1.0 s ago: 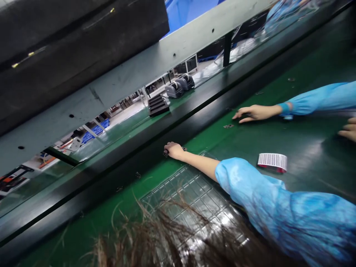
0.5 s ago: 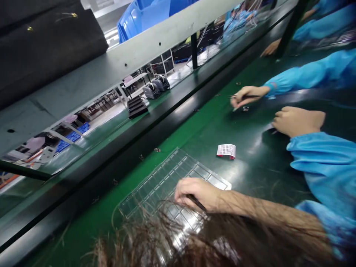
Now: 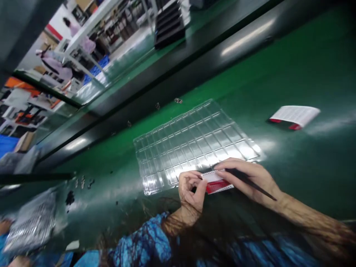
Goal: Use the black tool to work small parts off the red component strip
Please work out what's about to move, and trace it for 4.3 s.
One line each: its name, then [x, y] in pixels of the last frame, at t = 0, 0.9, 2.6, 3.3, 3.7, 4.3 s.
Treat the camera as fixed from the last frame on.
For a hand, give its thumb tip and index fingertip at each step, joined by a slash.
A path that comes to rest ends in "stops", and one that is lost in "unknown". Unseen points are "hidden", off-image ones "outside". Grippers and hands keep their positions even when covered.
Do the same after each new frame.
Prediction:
red and white component strip: [216, 182] [213, 189] [214, 193] [220, 199] [222, 199] [223, 201]
black tweezers: [250, 183] [243, 194] [257, 199] [258, 197] stops
left hand: [206, 180]/[198, 180] [211, 186]/[217, 189] [221, 198]/[203, 185] [216, 195]/[217, 195] [222, 194]/[216, 191] [219, 193]/[215, 195]
right hand: [216, 171]/[212, 171] [219, 185]/[204, 175] [224, 188]/[215, 186] [224, 188]/[217, 193] [225, 189]/[218, 193] [224, 190]/[222, 200]

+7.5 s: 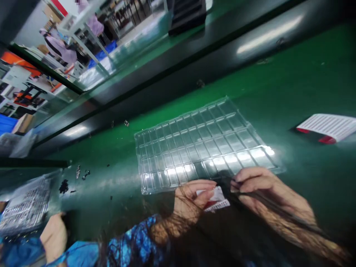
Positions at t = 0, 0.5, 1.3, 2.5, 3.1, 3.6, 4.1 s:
red and white component strip: [215, 199] [216, 198] [217, 199] [211, 194] [200, 127] [194, 95] [185, 102]
black tweezers: [267, 202] [266, 207] [266, 209] [290, 176] [314, 172] [324, 172] [335, 172]
small circuit board: [264, 61] [264, 61] [264, 61] [264, 61] [264, 61] [212, 78] [204, 82]
left hand: [217, 193]/[218, 191] [217, 191]/[220, 193] [218, 191]/[221, 193] [212, 189]/[208, 182] [210, 139]/[202, 156] [206, 87]/[206, 80] [198, 91]/[195, 91]
right hand: [246, 195]/[242, 193] [240, 199]/[248, 210] [245, 205]/[244, 214] [265, 176]/[275, 177] [283, 172]/[285, 175] unknown

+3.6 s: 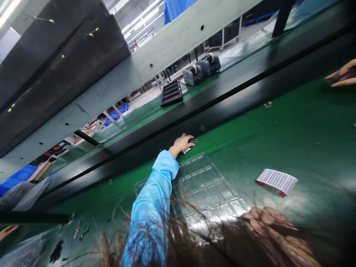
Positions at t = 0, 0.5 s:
red and white component strip: [186, 149] [178, 157]
small circuit board: [194, 140] [186, 147]
left hand: [194, 144]/[193, 139] [185, 150]/[184, 149]

